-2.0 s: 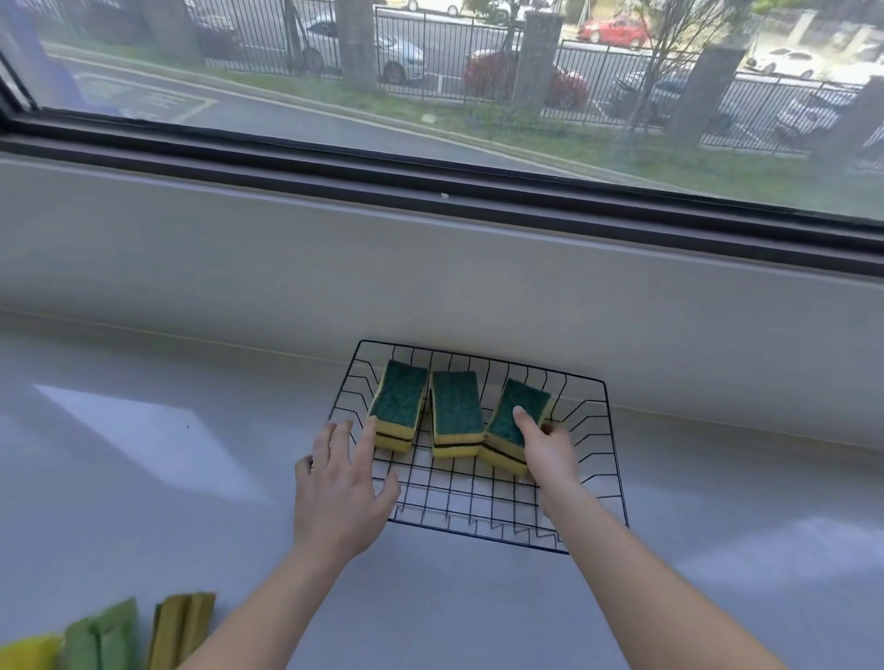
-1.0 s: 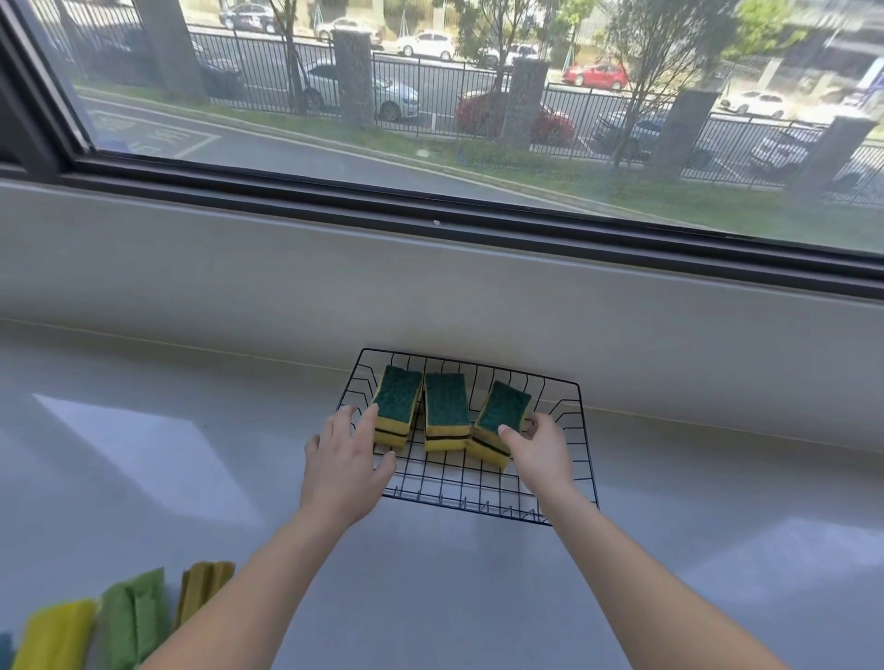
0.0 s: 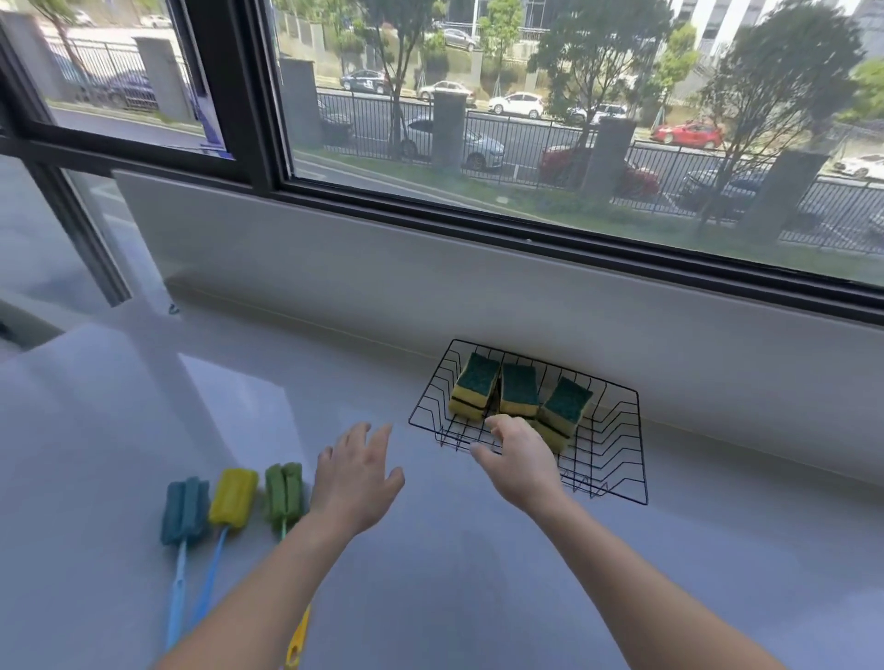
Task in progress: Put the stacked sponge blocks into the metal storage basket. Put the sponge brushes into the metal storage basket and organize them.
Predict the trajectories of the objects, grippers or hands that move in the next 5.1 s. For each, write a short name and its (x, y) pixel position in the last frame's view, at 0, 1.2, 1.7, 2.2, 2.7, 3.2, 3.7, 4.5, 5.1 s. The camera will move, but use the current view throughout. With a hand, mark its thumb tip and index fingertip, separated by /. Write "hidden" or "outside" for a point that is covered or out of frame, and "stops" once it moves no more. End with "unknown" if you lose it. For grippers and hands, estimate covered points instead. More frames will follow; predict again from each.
green sponge brush: (285, 506) (286, 509) (330, 454) (487, 400) (545, 442) (541, 453) (536, 465) stops
brown sponge brush with orange handle: (298, 635) (313, 503) (387, 472) (550, 442) (637, 451) (637, 451) (643, 444) (560, 426) (540, 449)
left hand: (396, 462)/(385, 420) (291, 549)/(281, 549) (309, 507)/(310, 516) (441, 424)/(441, 432) (490, 418)/(498, 424) (490, 425)/(498, 431) (533, 421)/(530, 427) (487, 410)/(493, 412) (474, 416)/(486, 418)
right hand: (473, 440)/(487, 417) (304, 543)/(318, 557) (381, 512)/(384, 525) (530, 476)/(527, 488) (610, 479)/(604, 487) (608, 475)/(601, 483) (605, 460)/(595, 464) (605, 439)/(597, 433) (583, 458)/(578, 456)

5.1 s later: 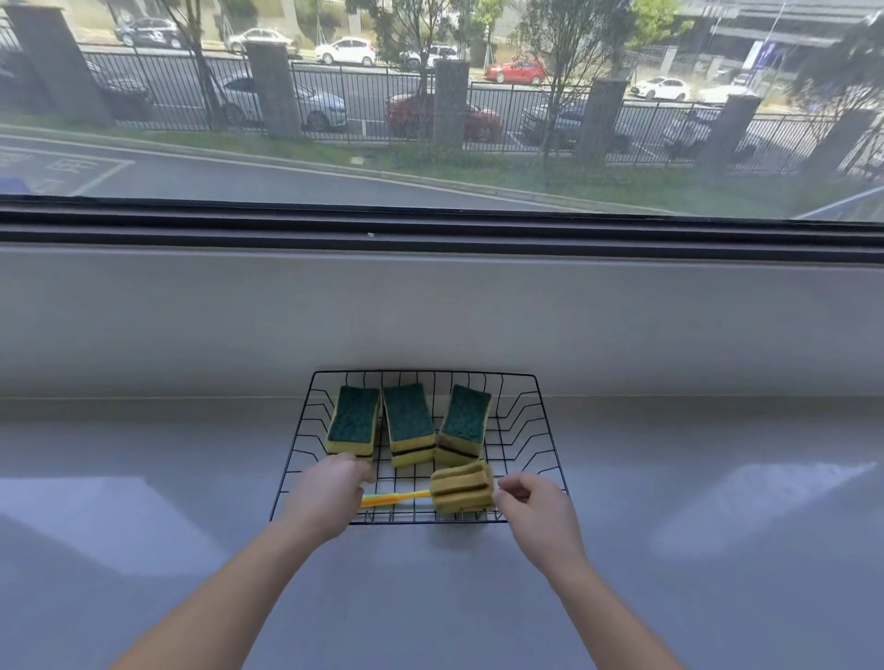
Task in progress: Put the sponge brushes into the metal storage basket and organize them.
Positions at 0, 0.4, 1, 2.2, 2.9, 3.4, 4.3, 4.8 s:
blue sponge brush: outside outside outside outside outside (120, 617) (443, 450) (434, 448)
yellow sponge brush with blue handle: outside outside outside outside outside (251, 573) (549, 449) (518, 445)
left hand: (358, 476)/(375, 470) (364, 482)/(372, 475) (346, 510)/(350, 483) outside outside outside (383, 459)/(407, 456) (421, 477)/(424, 469)
right hand: (497, 493)/(491, 493) (497, 482)/(492, 479) (463, 487)/(461, 473) outside outside (232, 654)/(231, 668) (522, 490)/(517, 503) (476, 467)/(468, 478)

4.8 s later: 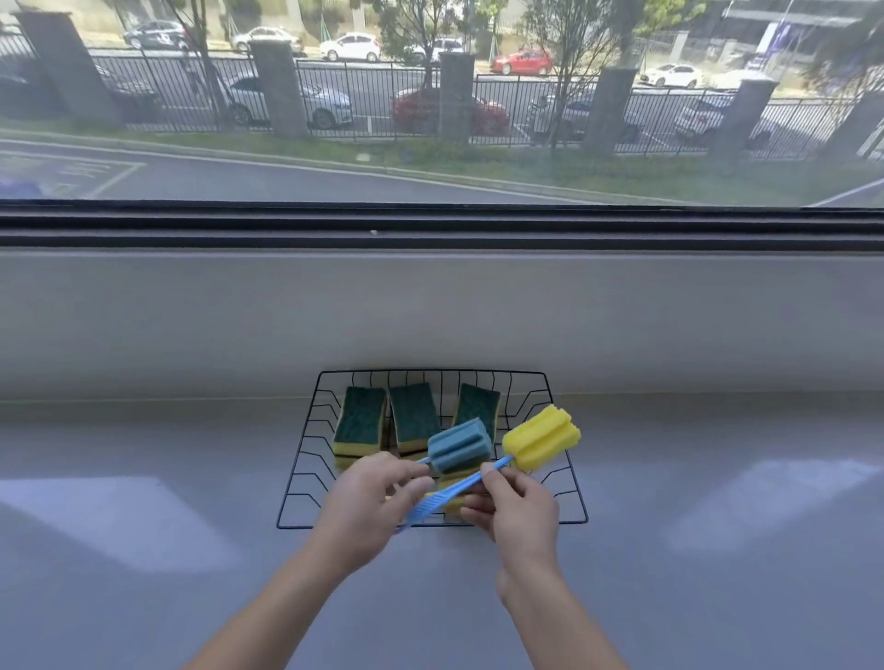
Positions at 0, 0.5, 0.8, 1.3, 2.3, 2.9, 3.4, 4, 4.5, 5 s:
green and yellow sponge stack: (477, 407) (477, 407) (477, 407) (477, 407) (456, 413) (454, 414) stops
yellow sponge brush with blue handle: (526, 446) (452, 471) (440, 501) stops
left hand: (427, 480)/(431, 471) (368, 483)/(375, 468) (379, 491)/(383, 474) (348, 467)/(357, 449) (361, 457)/(347, 415) (360, 476)/(354, 414) (349, 461)/(352, 405) (421, 444)/(428, 439) (425, 457)/(435, 459) (431, 451)/(436, 448)
right hand: (483, 468)/(475, 480) (505, 512)/(493, 516) (505, 496)/(494, 494) (512, 456)/(505, 446) (448, 401)/(469, 403) (445, 401)/(460, 416) (443, 416)/(464, 414) (446, 405)/(474, 405) (440, 404)/(466, 404) (438, 406)/(464, 412)

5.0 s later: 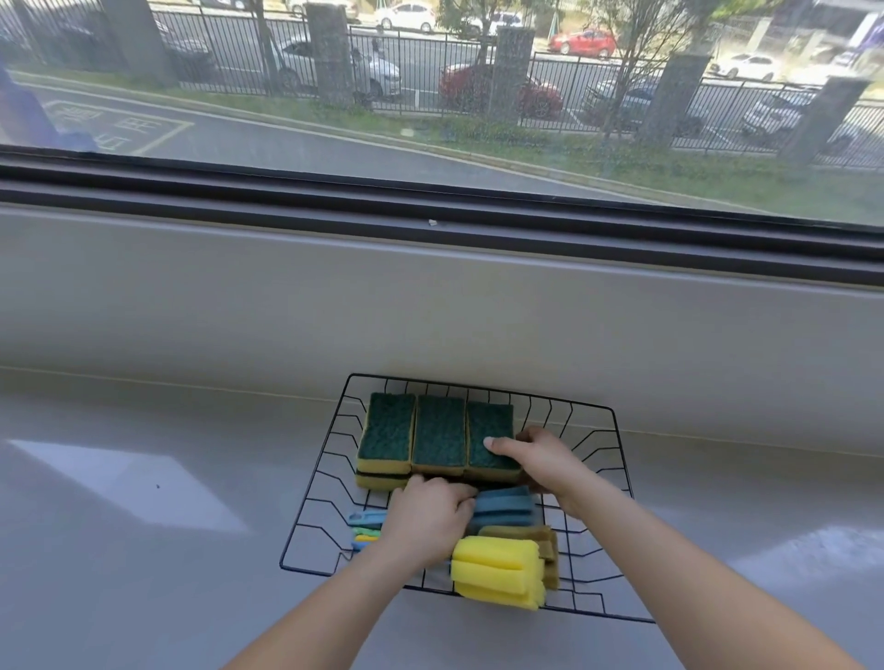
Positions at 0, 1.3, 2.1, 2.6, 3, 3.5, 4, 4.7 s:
yellow sponge brush with blue handle: (478, 569) (478, 569) (478, 569) (478, 569) (478, 569) (478, 569) (478, 569) (471, 536)
left hand: (469, 493)/(474, 486) (397, 488)/(395, 428) (380, 468)/(385, 414) (383, 479)/(385, 419) (387, 477)/(386, 418) (391, 473)/(385, 403) (399, 533)/(420, 507) (438, 535)/(442, 541)
right hand: (482, 438)/(509, 444) (483, 433)/(513, 431) (471, 441)/(500, 439) (496, 414)/(516, 431) (483, 418)/(499, 434) (504, 413)/(514, 430) (551, 485)/(550, 478) (547, 514)/(531, 519)

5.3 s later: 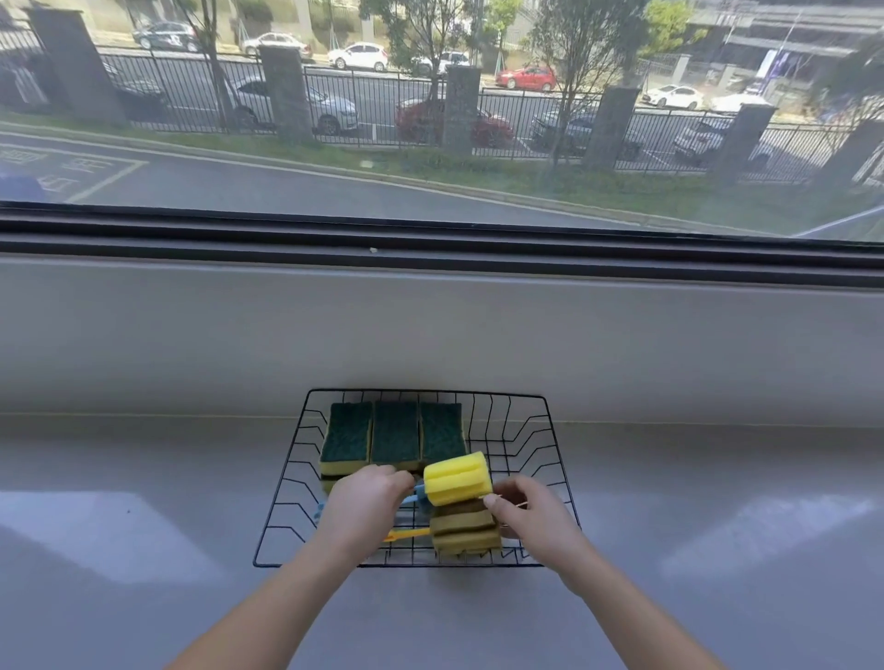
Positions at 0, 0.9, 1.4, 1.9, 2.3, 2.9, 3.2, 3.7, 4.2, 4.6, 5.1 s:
left hand: (396, 493)/(403, 498) (392, 500)/(405, 499) (404, 499)/(406, 500) (401, 495)/(401, 497) (415, 499)/(406, 499) (420, 521)/(429, 508) (420, 525)/(426, 509) (413, 519)/(413, 509) (404, 491)/(412, 477) (398, 493)/(406, 491) (395, 492)/(404, 494)
right hand: (488, 498)/(490, 493) (507, 459)/(489, 475) (501, 452)/(483, 481) (517, 468)/(497, 487) (510, 474)/(491, 503) (478, 520)/(490, 506) (483, 518)/(489, 511) (494, 518)/(502, 497) (492, 529)/(486, 525) (492, 525)/(491, 517) (499, 509)/(498, 507)

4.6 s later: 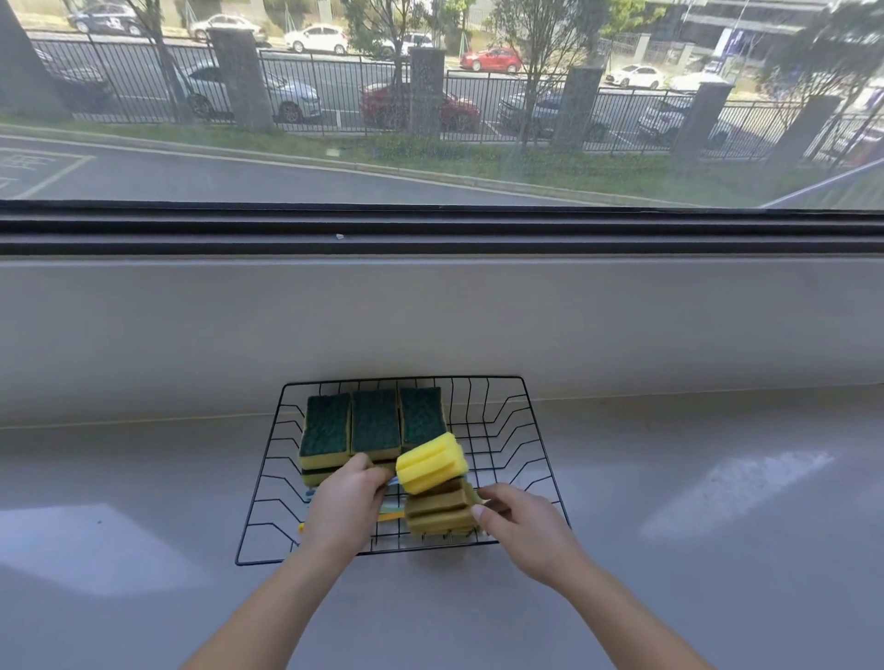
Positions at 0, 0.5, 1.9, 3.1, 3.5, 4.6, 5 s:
left hand: (380, 481)/(389, 478) (378, 480)/(387, 482) (381, 516)/(392, 509) (391, 477)/(385, 461) (391, 476)/(393, 466) (386, 473)/(399, 475) (378, 487)/(384, 449)
right hand: (476, 504)/(475, 497) (482, 489)/(481, 487) (487, 449)/(479, 479) (478, 460)/(475, 473) (455, 467)/(465, 459) (487, 460)/(474, 460) (474, 501)/(484, 509)

